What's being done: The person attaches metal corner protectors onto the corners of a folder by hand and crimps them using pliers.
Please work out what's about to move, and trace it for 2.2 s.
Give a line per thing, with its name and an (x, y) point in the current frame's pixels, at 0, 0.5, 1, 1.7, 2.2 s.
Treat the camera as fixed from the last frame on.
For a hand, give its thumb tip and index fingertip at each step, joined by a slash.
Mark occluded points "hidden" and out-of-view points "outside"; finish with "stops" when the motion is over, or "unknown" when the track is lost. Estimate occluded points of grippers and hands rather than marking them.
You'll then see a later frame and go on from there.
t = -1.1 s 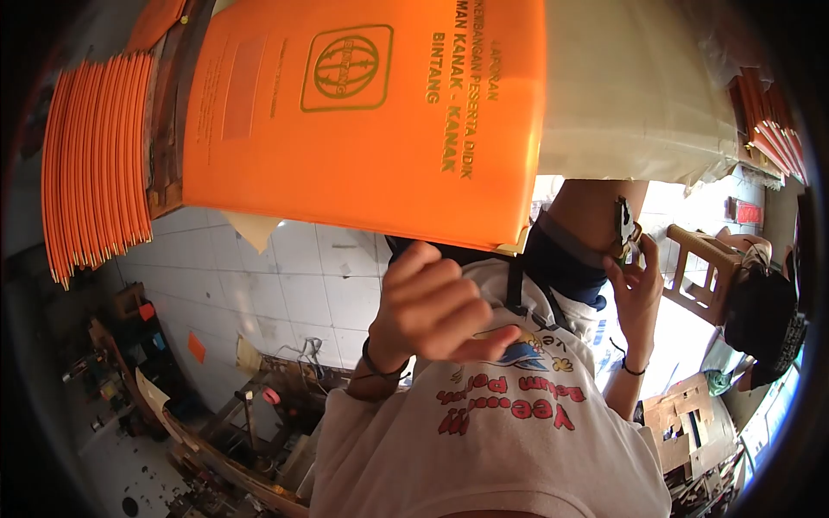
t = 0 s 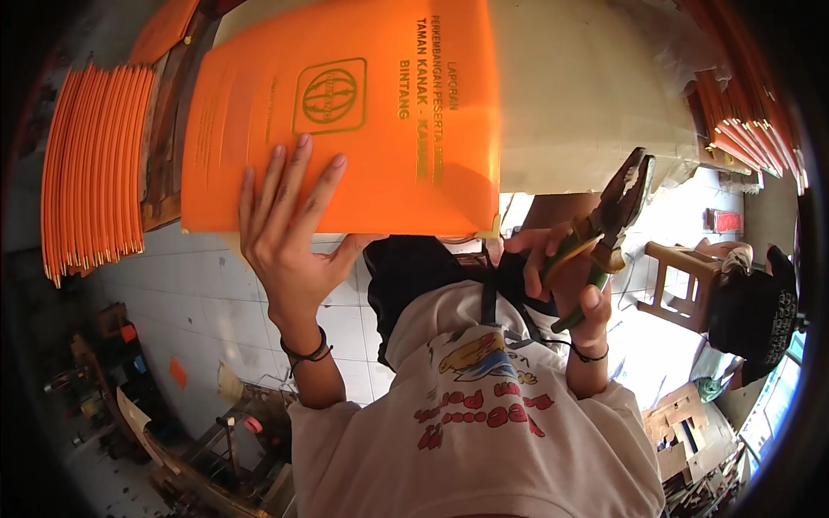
orange folder with gold lettering: (345, 119) (341, 112) (332, 116) (321, 113) (341, 118)
pliers with green and yellow handles: (601, 231) (612, 222) (617, 206) (640, 199) (614, 202)
left hand: (381, 223)/(339, 159) (387, 212)/(343, 148) (389, 221)/(362, 157) (386, 203)/(476, 197) (448, 175)/(495, 204)
right hand: (586, 293)/(552, 242) (533, 270)/(562, 212) (569, 261)/(565, 211) (625, 253)/(581, 203) (521, 255)/(556, 201)

